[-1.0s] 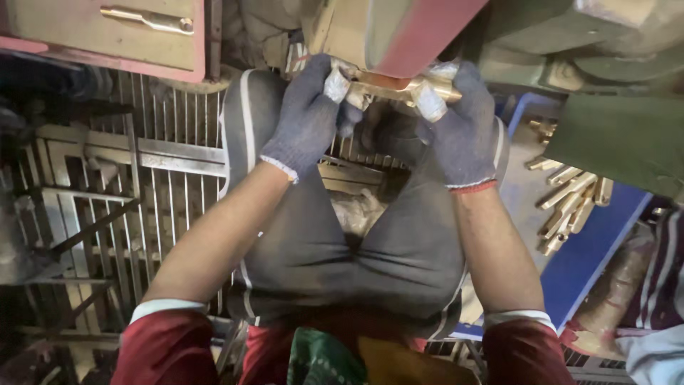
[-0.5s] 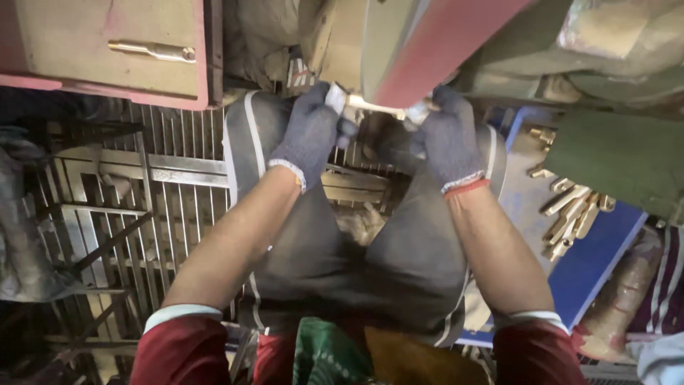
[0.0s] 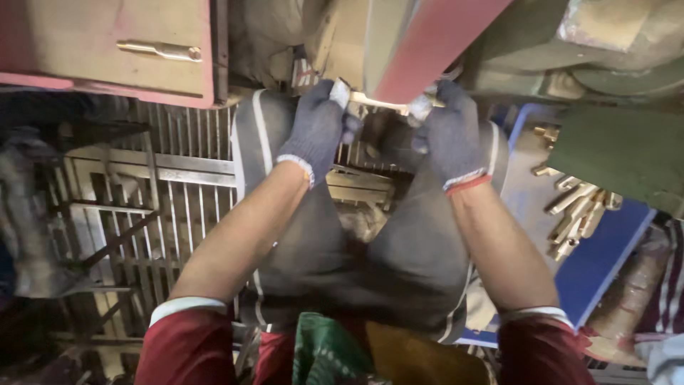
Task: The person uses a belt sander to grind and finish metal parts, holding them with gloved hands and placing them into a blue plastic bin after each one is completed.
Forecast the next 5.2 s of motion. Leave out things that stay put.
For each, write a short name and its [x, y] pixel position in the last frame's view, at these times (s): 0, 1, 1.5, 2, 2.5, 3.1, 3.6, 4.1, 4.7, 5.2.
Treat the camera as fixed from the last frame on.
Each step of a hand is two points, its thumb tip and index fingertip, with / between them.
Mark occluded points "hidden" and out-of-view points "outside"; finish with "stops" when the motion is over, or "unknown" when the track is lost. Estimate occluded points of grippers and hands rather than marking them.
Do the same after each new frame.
brass faucet spout: [389, 105] [384, 110] [389, 109] [405, 104] [403, 109] [404, 114] [390, 117] [381, 117] [388, 107] [384, 169]
left hand: [346, 84]/[355, 90] [335, 122]/[341, 94] [343, 112]/[344, 85] [345, 112]/[351, 84] [351, 107]/[352, 92] [344, 111]/[351, 89] [334, 124]/[341, 101] [334, 117]/[340, 94] [330, 105]/[337, 87] [321, 138]/[343, 145]
right hand: [412, 93]/[415, 84] [416, 112]/[418, 98] [421, 95]/[422, 89] [433, 108]/[435, 99] [435, 110]/[436, 102] [434, 111]/[436, 99] [420, 111]/[421, 102] [415, 94]/[411, 79] [414, 103]/[419, 87] [433, 181]/[413, 156]

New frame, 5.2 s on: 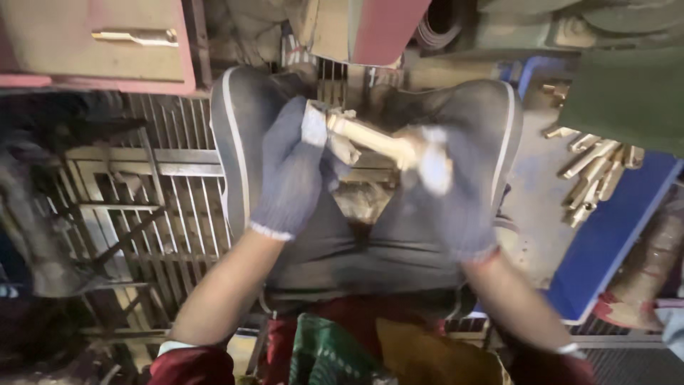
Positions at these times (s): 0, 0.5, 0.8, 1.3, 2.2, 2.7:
brass faucet spout: [385, 144] [410, 227] [415, 160] [393, 84] [373, 217] [382, 222]
left hand: [316, 112]/[341, 120] [342, 181]/[381, 163] [335, 141]/[358, 129] [340, 72]/[350, 61] [341, 167]/[366, 143] [338, 196]/[391, 159]
right hand: [438, 156]/[417, 131] [423, 258]/[451, 236] [439, 185]/[459, 152] [421, 74]/[421, 66] [355, 298]/[397, 224] [372, 266]/[400, 207]

